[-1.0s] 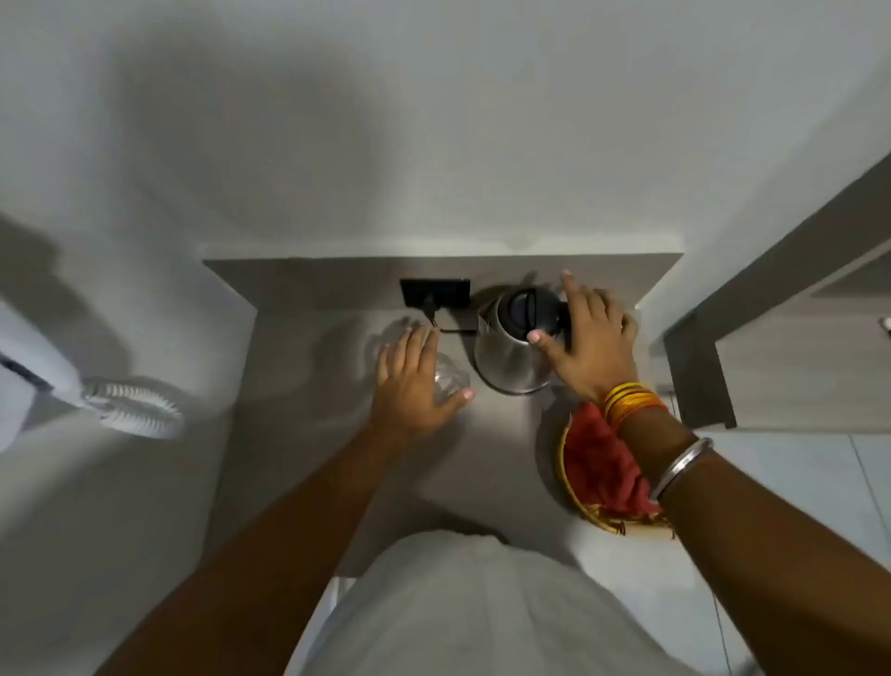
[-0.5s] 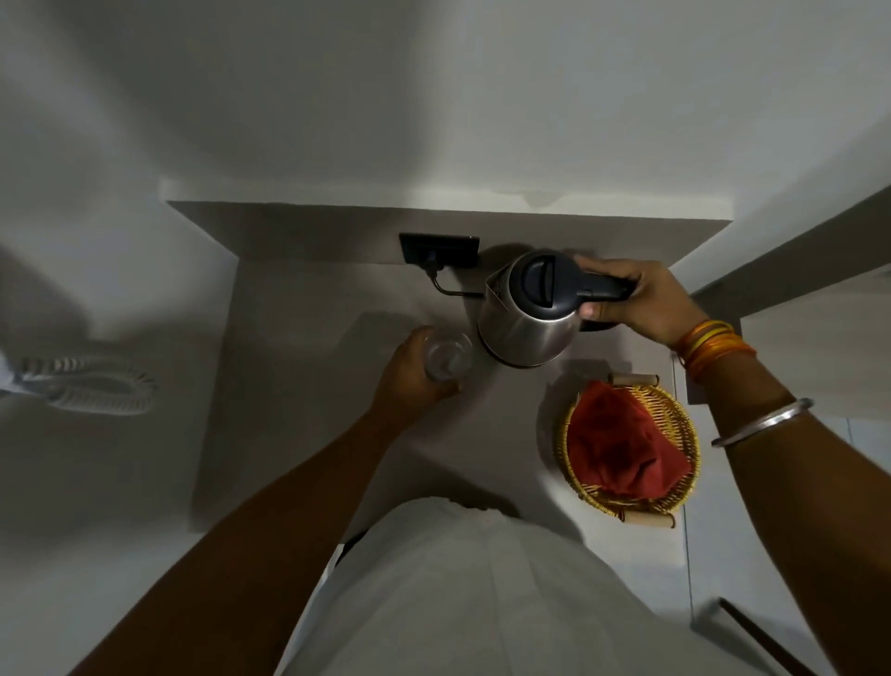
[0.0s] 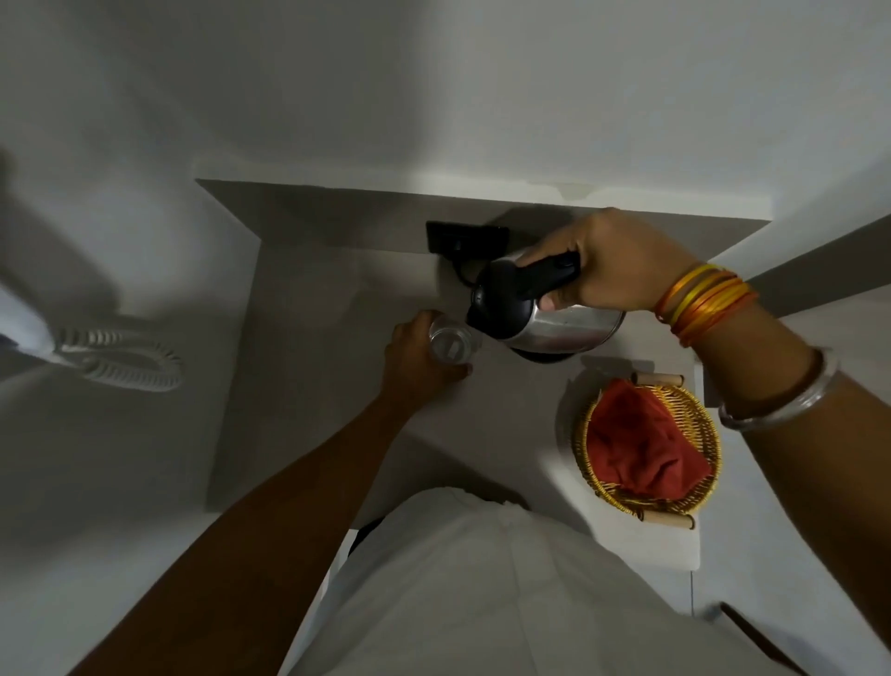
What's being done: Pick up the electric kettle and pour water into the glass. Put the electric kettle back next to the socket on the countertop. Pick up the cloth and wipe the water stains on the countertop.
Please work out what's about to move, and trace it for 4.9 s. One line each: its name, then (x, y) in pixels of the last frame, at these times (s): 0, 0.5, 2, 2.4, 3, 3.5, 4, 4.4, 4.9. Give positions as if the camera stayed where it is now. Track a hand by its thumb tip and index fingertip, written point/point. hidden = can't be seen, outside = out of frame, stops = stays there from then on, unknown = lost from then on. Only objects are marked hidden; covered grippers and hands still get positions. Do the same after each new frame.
stainless steel electric kettle: (543, 307) (556, 330) (562, 340) (557, 327) (552, 297) (556, 303) (568, 304) stops
clear drinking glass: (451, 343) (462, 354) (464, 359) (464, 357) (454, 353) (452, 361) (446, 367) (448, 382) (407, 391)
red cloth: (640, 445) (640, 445) (640, 445) (640, 445) (640, 445) (640, 445) (640, 445) (632, 424) (499, 403)
left hand: (473, 375)/(441, 325) (477, 386)/(451, 330) (479, 391)/(460, 337) (481, 387)/(460, 335) (473, 386)/(443, 331) (474, 395)/(446, 343) (471, 401)/(444, 346) (474, 417)/(447, 359) (437, 426)/(413, 372)
right hand: (546, 304)/(516, 263) (505, 315)/(492, 289) (495, 307)/(494, 278) (507, 310)/(490, 268) (605, 292)/(588, 248) (626, 309)/(616, 261) (628, 318)/(643, 254) (609, 448)/(648, 422) (515, 425)/(522, 387)

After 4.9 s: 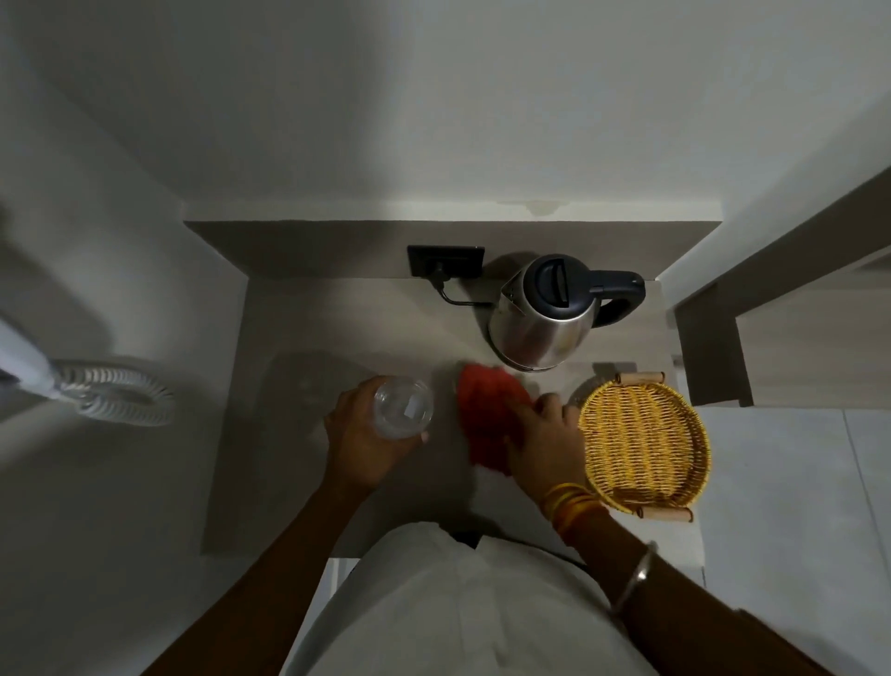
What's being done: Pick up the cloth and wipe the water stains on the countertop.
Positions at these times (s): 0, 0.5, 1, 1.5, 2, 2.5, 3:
clear drinking glass: (401, 407) (348, 382) (324, 370) (317, 355) (318, 348) (364, 352) (396, 380)
red cloth: (491, 413) (406, 432) (390, 349) (441, 407) (449, 350) (417, 461) (555, 424)
left hand: (432, 439)/(405, 389) (389, 409)/(353, 351) (361, 397)/(314, 337) (356, 387)/(309, 324) (360, 380)/(315, 316) (402, 382)/(359, 319) (424, 414)/(392, 361)
right hand: (509, 434)/(512, 396) (403, 456)/(389, 430) (390, 375)/(384, 342) (467, 401)/(441, 382) (426, 382)/(449, 341) (422, 513)/(401, 494) (585, 439)/(563, 429)

